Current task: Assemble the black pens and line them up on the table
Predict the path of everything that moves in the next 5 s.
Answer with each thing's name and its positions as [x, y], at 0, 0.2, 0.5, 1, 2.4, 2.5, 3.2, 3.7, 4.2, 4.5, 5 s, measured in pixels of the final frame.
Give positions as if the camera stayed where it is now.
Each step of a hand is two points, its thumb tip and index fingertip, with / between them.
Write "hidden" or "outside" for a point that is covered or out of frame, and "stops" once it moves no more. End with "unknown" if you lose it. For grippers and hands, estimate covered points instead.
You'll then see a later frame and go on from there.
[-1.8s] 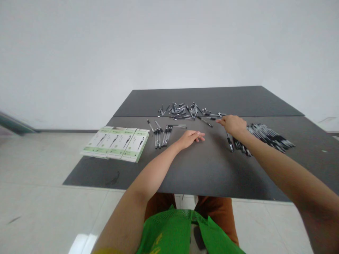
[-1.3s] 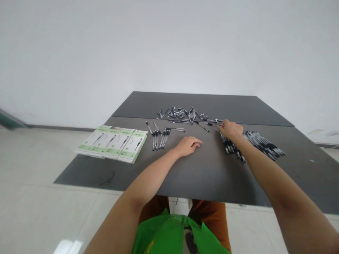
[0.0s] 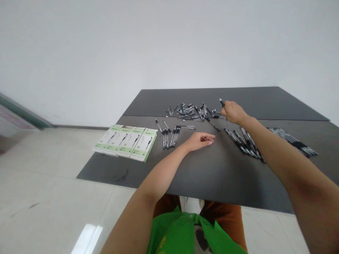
black gel pen: [224, 105] [236, 99] [223, 130] [227, 135] [216, 146] [216, 143] [222, 138] stops
thin pen refill: hidden [229, 115] [218, 142] [217, 132] hidden hidden hidden hidden hidden hidden hidden
left hand: [211, 143]/[214, 138] [212, 144]/[215, 134] [213, 138]/[216, 135] [214, 141]/[216, 142] [214, 145]/[217, 133] [207, 136]/[210, 130] [186, 123]/[187, 123] [187, 123]/[187, 124] [188, 120]/[191, 125] [189, 120]/[193, 121] [206, 132]/[203, 132]
right hand: [220, 110]/[222, 109] [234, 100]/[226, 100] [219, 132]/[216, 131] [223, 134]/[219, 132] [212, 145]/[215, 145] [215, 144]/[216, 144] [222, 140]/[222, 141] [223, 140]/[222, 141] [224, 140]/[223, 141] [223, 140]/[223, 141] [221, 141]/[220, 142]

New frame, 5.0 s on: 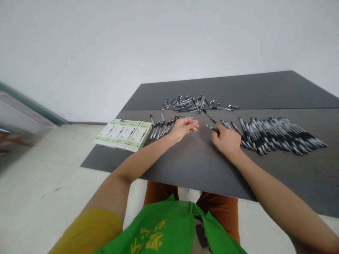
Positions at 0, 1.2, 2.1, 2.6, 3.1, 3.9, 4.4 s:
black gel pen: [216, 130] [209, 137] [208, 140] [208, 137] [208, 139] [208, 135] [207, 136]
left hand: [198, 122]/[197, 123] [200, 136]/[200, 134] [197, 137]/[198, 135] [205, 138]/[202, 136] [205, 138]/[203, 137] [202, 136]/[204, 133] [201, 131]/[203, 127]
right hand: [216, 132]/[216, 133] [210, 138]/[213, 138] [208, 140]/[210, 141] [209, 139]/[212, 141] [209, 138]/[211, 140] [209, 136]/[213, 137] [210, 136]/[213, 137]

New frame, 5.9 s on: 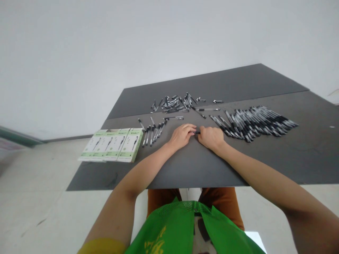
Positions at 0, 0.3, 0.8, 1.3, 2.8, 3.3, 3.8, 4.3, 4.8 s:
black gel pen: [198, 132] [198, 133] [197, 135] [197, 134] [198, 134] [201, 131] [205, 129] [206, 130] [203, 129]
left hand: [194, 132]/[196, 132] [196, 133]/[191, 126] [192, 133]/[193, 135] [193, 132]/[194, 135] [196, 133]/[195, 134] [196, 129]/[191, 120] [165, 110]/[167, 108] [165, 108]/[171, 104] [191, 126]/[187, 129]
right hand: [200, 133]/[203, 132] [199, 133]/[202, 132] [199, 133]/[202, 133] [199, 133]/[202, 132] [200, 134]/[204, 133] [202, 131]/[206, 132] [206, 130]/[210, 130] [207, 130]/[210, 132] [204, 131]/[206, 131]

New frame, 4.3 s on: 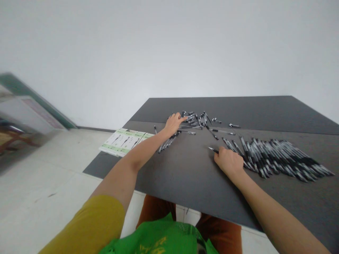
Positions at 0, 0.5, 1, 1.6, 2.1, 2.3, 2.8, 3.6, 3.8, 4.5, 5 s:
black gel pen: [216, 151] [213, 151] [209, 156] [207, 157] [211, 152] [207, 157] [220, 162] [238, 153] [238, 164] [229, 162] [229, 162]
black and clear pen cap: hidden [199, 145] [200, 152] [200, 154] [205, 149] [209, 155] [223, 173] [235, 175] [238, 176] [234, 174] [234, 174]
left hand: [180, 121]/[186, 119] [201, 144]/[197, 145] [209, 157]/[202, 153] [208, 156]/[205, 148] [206, 155]/[206, 146] [208, 162]/[208, 160] [207, 166]/[216, 168] [204, 163]/[214, 166] [204, 162]/[214, 166] [203, 162]/[211, 164] [203, 162]/[211, 165]
right hand: [217, 152]/[221, 154] [214, 151]/[216, 152] [210, 154]/[214, 154] [206, 158]/[210, 156] [218, 153]/[216, 148] [212, 152]/[206, 137] [222, 151]/[224, 144] [237, 150]/[236, 150] [234, 148]/[237, 149] [222, 134]/[220, 131] [223, 130]/[225, 128]

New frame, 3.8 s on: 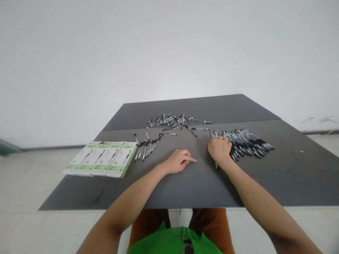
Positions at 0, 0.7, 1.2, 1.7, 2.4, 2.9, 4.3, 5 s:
black gel pen: [215, 157] [207, 155] stops
black gel pen: [200, 129] [200, 129] [199, 128] [198, 125] [212, 150] [215, 158] [198, 153] [198, 156]
left hand: [188, 161]/[197, 162] [187, 161]/[194, 161] [187, 161]/[194, 162] [185, 160]/[191, 161] [168, 129]/[167, 128] [167, 131]/[167, 131] [168, 153]/[177, 152] [176, 152]/[177, 154]
right hand: [211, 143]/[213, 143] [200, 132]/[197, 129] [200, 128]/[201, 127] [198, 130]/[200, 127] [213, 154]/[213, 152] [217, 161]/[214, 158] [202, 155]/[202, 155] [201, 156]/[202, 157]

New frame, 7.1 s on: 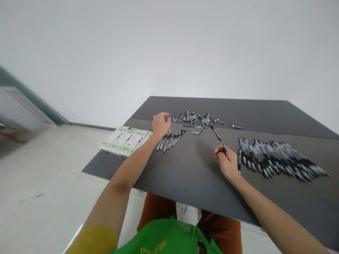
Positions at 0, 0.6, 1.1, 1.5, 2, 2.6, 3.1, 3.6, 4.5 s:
black gel pen: [224, 151] [229, 153] [231, 151] [221, 152] [219, 154] [217, 154] [216, 156] [215, 155] [219, 152]
black and clear pen cap: hidden hidden [200, 129] [210, 151] [210, 154] [207, 151] stops
left hand: [169, 118]/[167, 114] [169, 122]/[171, 123] [200, 126]/[199, 127] [212, 146]/[210, 150] [214, 148]/[210, 151] [216, 152]/[214, 150] [217, 153]/[214, 152] [215, 151]/[212, 151] [216, 152]/[217, 146]
right hand: [219, 153]/[216, 154] [226, 154]/[221, 154] [226, 152]/[222, 154] [222, 153]/[220, 152] [221, 155]/[220, 155] [219, 157]/[219, 159] [217, 156]/[218, 158] [217, 157]/[218, 160] [220, 156]/[219, 157]

